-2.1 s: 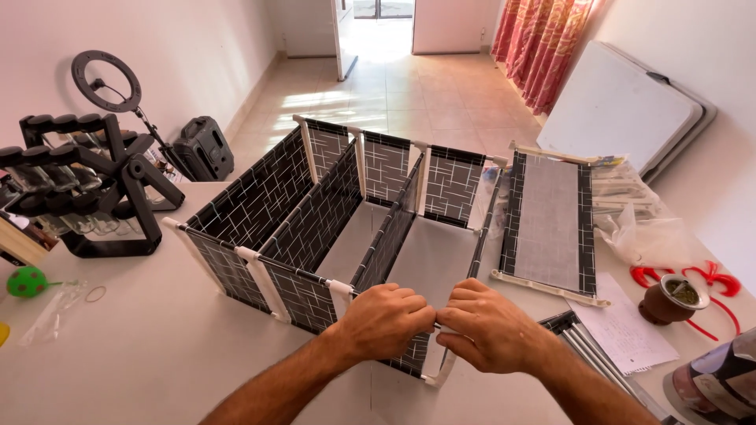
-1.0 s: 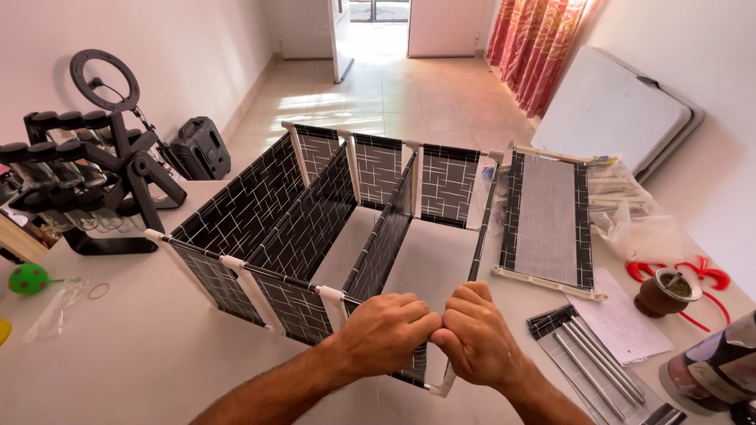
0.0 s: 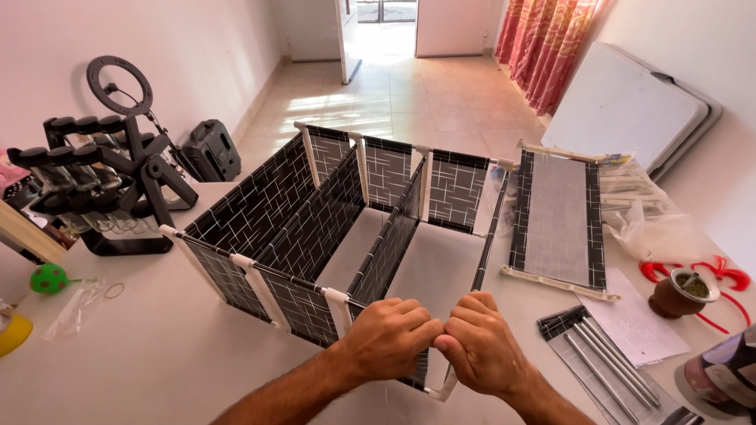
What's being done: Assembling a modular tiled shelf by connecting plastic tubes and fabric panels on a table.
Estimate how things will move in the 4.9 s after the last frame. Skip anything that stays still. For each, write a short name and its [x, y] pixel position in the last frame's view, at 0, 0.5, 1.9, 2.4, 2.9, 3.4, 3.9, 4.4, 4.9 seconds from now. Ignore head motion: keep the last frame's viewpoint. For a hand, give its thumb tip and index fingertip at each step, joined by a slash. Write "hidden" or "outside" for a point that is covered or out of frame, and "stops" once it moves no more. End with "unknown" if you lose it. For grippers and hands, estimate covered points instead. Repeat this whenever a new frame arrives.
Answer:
black fabric shelf unit: [337, 248] [333, 244] [346, 206] [334, 207] [331, 208] [300, 192] [304, 182] stops
fabric shelf tier with plastic ends: [482, 266] [480, 257] [491, 254] [490, 266] [496, 255] [513, 268] [605, 229] [618, 163] [560, 198]
black patterned fabric side panel: [456, 191] [452, 188] [415, 309] [415, 328] [416, 329] [399, 317] [406, 310] stops
black patterned fabric side panel: [396, 360] [395, 356] [426, 154] [431, 162] [428, 160] [410, 156] [392, 169] stops
left hand: [428, 327]/[420, 338] [436, 328]/[423, 333] [349, 195]/[346, 175] [457, 251]/[445, 233] [458, 254]/[435, 254] [417, 251]/[412, 238] [405, 368]/[400, 359] [392, 393]/[388, 386] [389, 403]/[384, 396]
right hand: [438, 339]/[457, 350] [453, 343]/[458, 341] [521, 77]/[511, 85] [441, 266]/[467, 252] [440, 266]/[472, 262] [519, 309]/[519, 262] [676, 124]/[720, 128] [598, 160]/[603, 162] [505, 263]/[520, 249]

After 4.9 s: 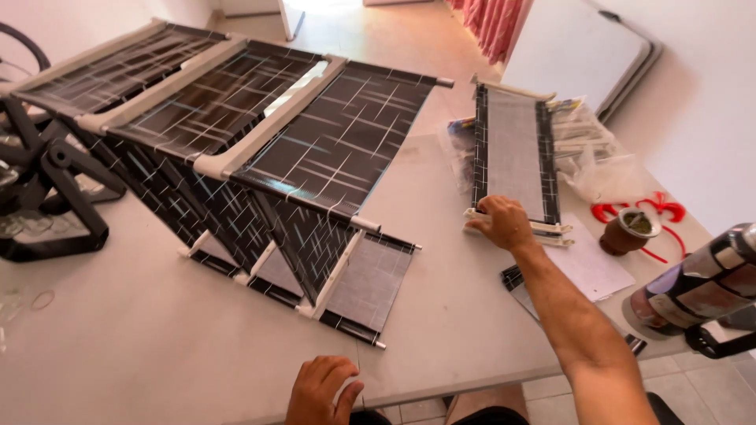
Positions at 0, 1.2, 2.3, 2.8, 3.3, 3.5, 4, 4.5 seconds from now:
black fabric shelf unit: [236, 165] [236, 173] [258, 185] [266, 193] [227, 185] [231, 184] [229, 189] [237, 180]
black patterned fabric side panel: [370, 286] [381, 308] [558, 308] [549, 336] stops
black patterned fabric side panel: [343, 136] [314, 132] [283, 189] [345, 175] [337, 174] [343, 173] [342, 192] [529, 256]
metal tube: hidden hidden hidden hidden [292, 287] [290, 284] [245, 278] [241, 277]
metal tube: hidden hidden [342, 364] [331, 385] [295, 392] [289, 382] [280, 390] [294, 390]
metal tube: hidden hidden [401, 264] [397, 282] [386, 289] stops
left hand: [360, 382]/[355, 376] [295, 277]/[299, 284] [300, 301]/[294, 309] [181, 278]/[184, 191] [187, 217]/[221, 179] [201, 230]/[224, 180] [172, 215]/[224, 182] [170, 219]/[221, 185]
right hand: [467, 226]/[480, 210] [406, 309]/[409, 323] [576, 287]/[583, 267] [441, 234]/[457, 215] [367, 190]/[362, 188] [378, 202]/[365, 193] [387, 206]/[375, 204] [608, 314]/[584, 272]

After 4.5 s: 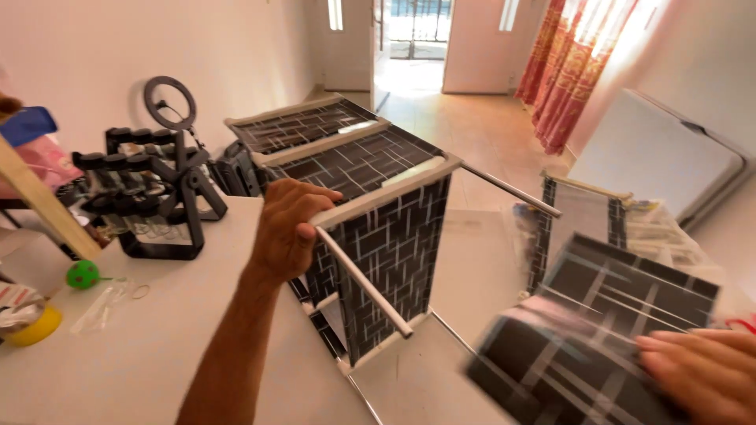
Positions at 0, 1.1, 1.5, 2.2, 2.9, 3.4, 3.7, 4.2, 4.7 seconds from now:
black fabric shelf unit: [354, 213] [375, 218] [348, 227] [325, 227] [391, 214] [412, 221] [339, 225] [327, 221] [363, 208]
black patterned fabric side panel: [597, 331] [630, 404] stops
metal tube: [364, 281] [450, 283] [522, 268] [556, 260] [663, 306] [673, 388] [659, 388] stops
metal tube: [364, 399] [425, 406] [469, 407] [472, 392] [481, 366] [496, 388] [444, 417] [445, 383] [464, 370]
metal tube: [455, 334] [484, 324] [481, 303] [475, 289] [486, 280] [519, 299] [475, 313] [477, 291] [476, 301]
metal tube: [510, 189] [535, 182] [540, 159] [514, 145] [505, 151] [544, 170] [538, 156] [532, 139] [528, 127]
left hand: [307, 232]/[334, 215] [369, 246]/[364, 222] [476, 264]/[456, 222] [476, 257]/[464, 232] [415, 254]/[409, 225] [387, 287]/[373, 254] [409, 373]/[393, 359] [416, 344]/[397, 350] [427, 330]/[416, 331]
right hand: [682, 410]/[656, 360] [608, 317]/[608, 310] [493, 278]/[508, 265] [487, 265]/[520, 263] [650, 309]/[643, 297] [666, 389]/[655, 379] [557, 381]/[555, 365] [438, 379]/[456, 397] [458, 375]/[471, 380]

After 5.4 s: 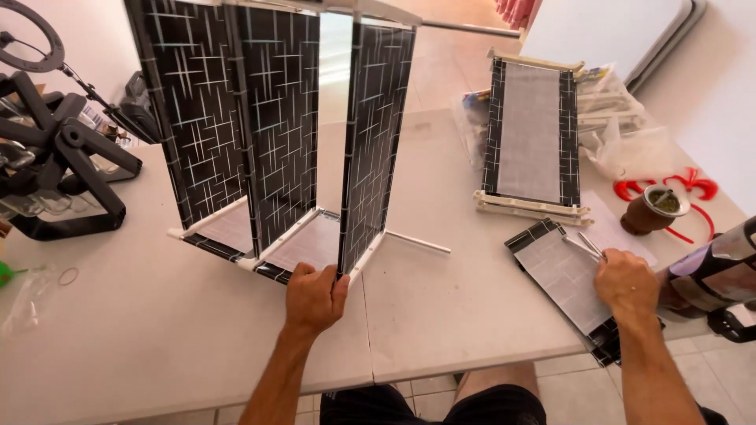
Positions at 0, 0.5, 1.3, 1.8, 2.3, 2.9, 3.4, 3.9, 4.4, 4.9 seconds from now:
black fabric shelf unit: [283, 142] [291, 152] [274, 194] [243, 192] [224, 146] [220, 161] [213, 160] [206, 163] [205, 165] [206, 173]
metal tube: [418, 241] [420, 284] [407, 310] [417, 291] [430, 247] [452, 251] [456, 252] [456, 251] [453, 256] [456, 264]
metal tube: [470, 29] [452, 92] [408, 164] [410, 130] [407, 203] [410, 198] [414, 194] [414, 203] stops
left hand: [345, 277]/[336, 283] [358, 270]/[345, 284] [370, 223]/[349, 250] [357, 308]/[335, 275] [373, 257]/[369, 229] [401, 260]/[378, 251] [405, 260]/[379, 257] [406, 267]/[380, 255] [400, 267]/[382, 254] [407, 271]/[382, 267]
right hand: [602, 263]/[606, 259] [440, 314]/[442, 292] [425, 314]/[418, 312] [412, 296]/[432, 293] [429, 250]/[445, 252] [417, 259]/[444, 261] [424, 248]/[448, 258] [434, 257]/[447, 246] [443, 259]/[456, 257] [420, 267]/[450, 276]

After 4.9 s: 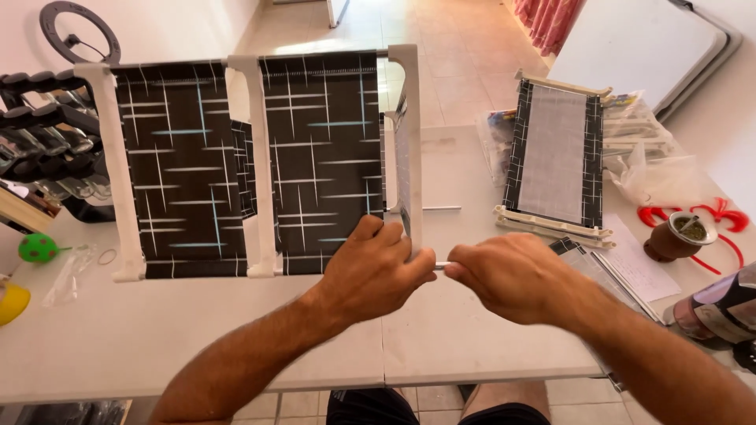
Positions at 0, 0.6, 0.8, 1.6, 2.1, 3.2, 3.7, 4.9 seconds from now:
black fabric shelf unit: [257, 165] [257, 162] [258, 159] [260, 160] [259, 158] [314, 135] [312, 162] [323, 172]
metal tube: [482, 267] [476, 258] [480, 263] [486, 266] [491, 260] [626, 291] stops
metal tube: [441, 208] [441, 209] [443, 207] [448, 211] [448, 219] [474, 251] [436, 285] [470, 264]
left hand: [434, 270]/[410, 265] [436, 271]/[413, 258] [436, 272]/[413, 260] [438, 270]/[416, 262] [435, 264]/[418, 252] [429, 211]/[408, 184] [422, 136]/[411, 96] [435, 269]/[424, 263]
right hand: [448, 267]/[476, 279] [447, 269]/[456, 253] [452, 260]/[476, 273] [467, 259]/[484, 281] [479, 254]/[478, 250] [533, 269]/[534, 250] [448, 287]/[442, 289] [450, 263]/[469, 276]

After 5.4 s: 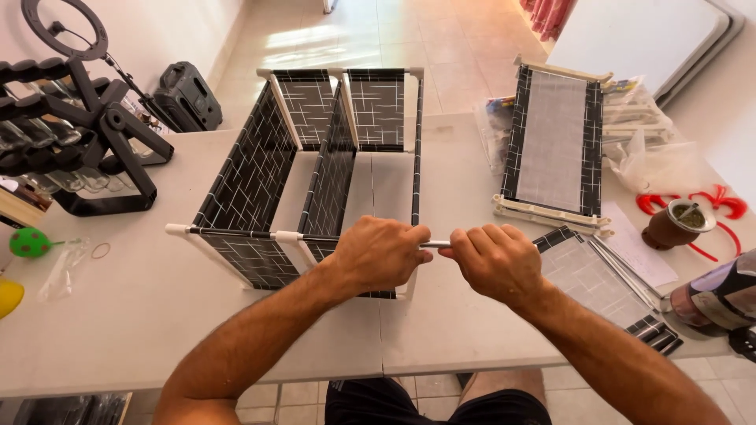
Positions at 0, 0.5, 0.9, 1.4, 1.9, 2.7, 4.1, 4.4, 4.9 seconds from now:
black fabric shelf unit: [319, 183] [310, 209] [308, 205] [305, 204] [303, 206] stops
metal tube: [463, 244] [473, 275] [471, 271] [474, 269] [472, 270] [470, 269] [473, 266] stops
left hand: [432, 254]/[417, 244] [442, 284]/[426, 274] [438, 276]/[421, 270] [446, 277]/[419, 275] [436, 273]/[416, 273] [434, 279]/[418, 275] [438, 274]/[423, 273] stops
right hand: [449, 248]/[462, 241] [455, 278]/[469, 297] [461, 271]/[465, 263] [460, 274]/[473, 273] [453, 261]/[474, 273] [449, 273]/[471, 279] [459, 268]/[477, 278] [463, 266]/[469, 267] [475, 265]/[489, 273]

